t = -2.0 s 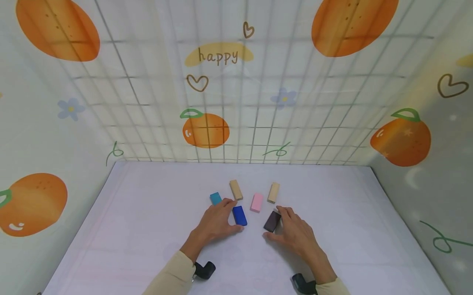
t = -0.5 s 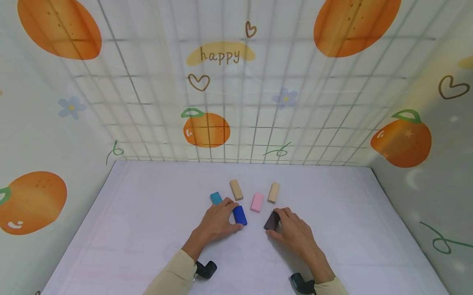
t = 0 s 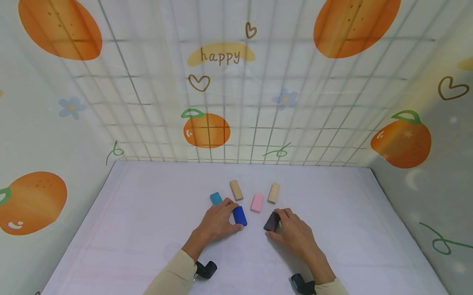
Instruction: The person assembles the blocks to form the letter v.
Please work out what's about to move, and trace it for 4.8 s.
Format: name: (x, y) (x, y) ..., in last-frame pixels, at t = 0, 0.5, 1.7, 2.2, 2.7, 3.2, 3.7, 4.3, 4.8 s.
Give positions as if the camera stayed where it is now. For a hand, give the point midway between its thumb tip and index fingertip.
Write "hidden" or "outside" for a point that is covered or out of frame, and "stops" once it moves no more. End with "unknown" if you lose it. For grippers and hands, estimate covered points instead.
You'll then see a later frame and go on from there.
dark blue block: (239, 216) (239, 216) (237, 232) (236, 242) (236, 248) (237, 254) (238, 259) stops
left hand: (256, 213) (255, 213) (253, 228) (252, 238) (252, 245) (254, 250) (255, 255) stops

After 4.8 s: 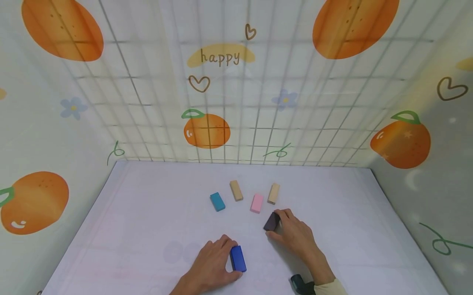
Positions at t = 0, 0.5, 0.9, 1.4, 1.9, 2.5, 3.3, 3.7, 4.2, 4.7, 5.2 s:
black block: (272, 222) (271, 222) (272, 222) (271, 222) (272, 222) (271, 222) (272, 223) (272, 223) (270, 228) (267, 237) (264, 244)
right hand: (285, 220) (285, 220) (285, 219) (285, 220) (285, 219) (285, 220) (286, 220) (286, 220) (283, 226) (280, 235) (276, 242)

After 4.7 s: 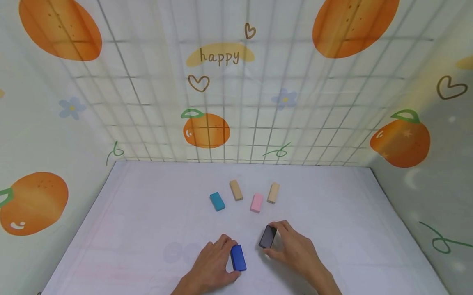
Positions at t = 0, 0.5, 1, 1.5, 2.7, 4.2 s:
black block: (268, 237) (264, 244) (261, 251) (259, 256) (257, 258) (255, 258)
right hand: (280, 235) (276, 242) (273, 249) (271, 254) (271, 256) (269, 258)

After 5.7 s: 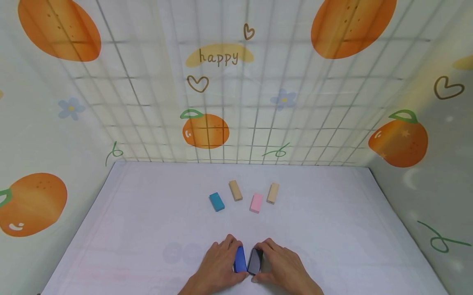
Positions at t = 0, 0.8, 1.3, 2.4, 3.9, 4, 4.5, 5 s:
left hand: (260, 255) (267, 256) (271, 260) stops
right hand: (268, 260) (276, 241) (282, 224) (276, 212) (271, 204) stops

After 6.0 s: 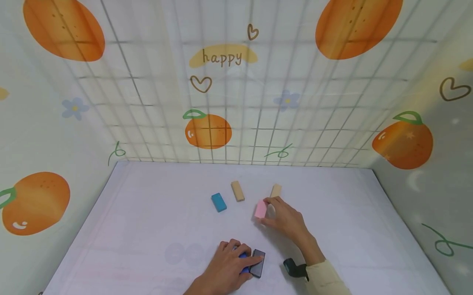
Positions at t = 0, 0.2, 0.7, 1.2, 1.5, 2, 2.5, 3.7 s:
pink block: (260, 211) (261, 211) (261, 217) (263, 221) (263, 224) (263, 230) (263, 235) (261, 239)
right hand: (276, 208) (276, 209) (277, 215) (277, 219) (277, 222) (277, 228) (276, 233) (275, 235)

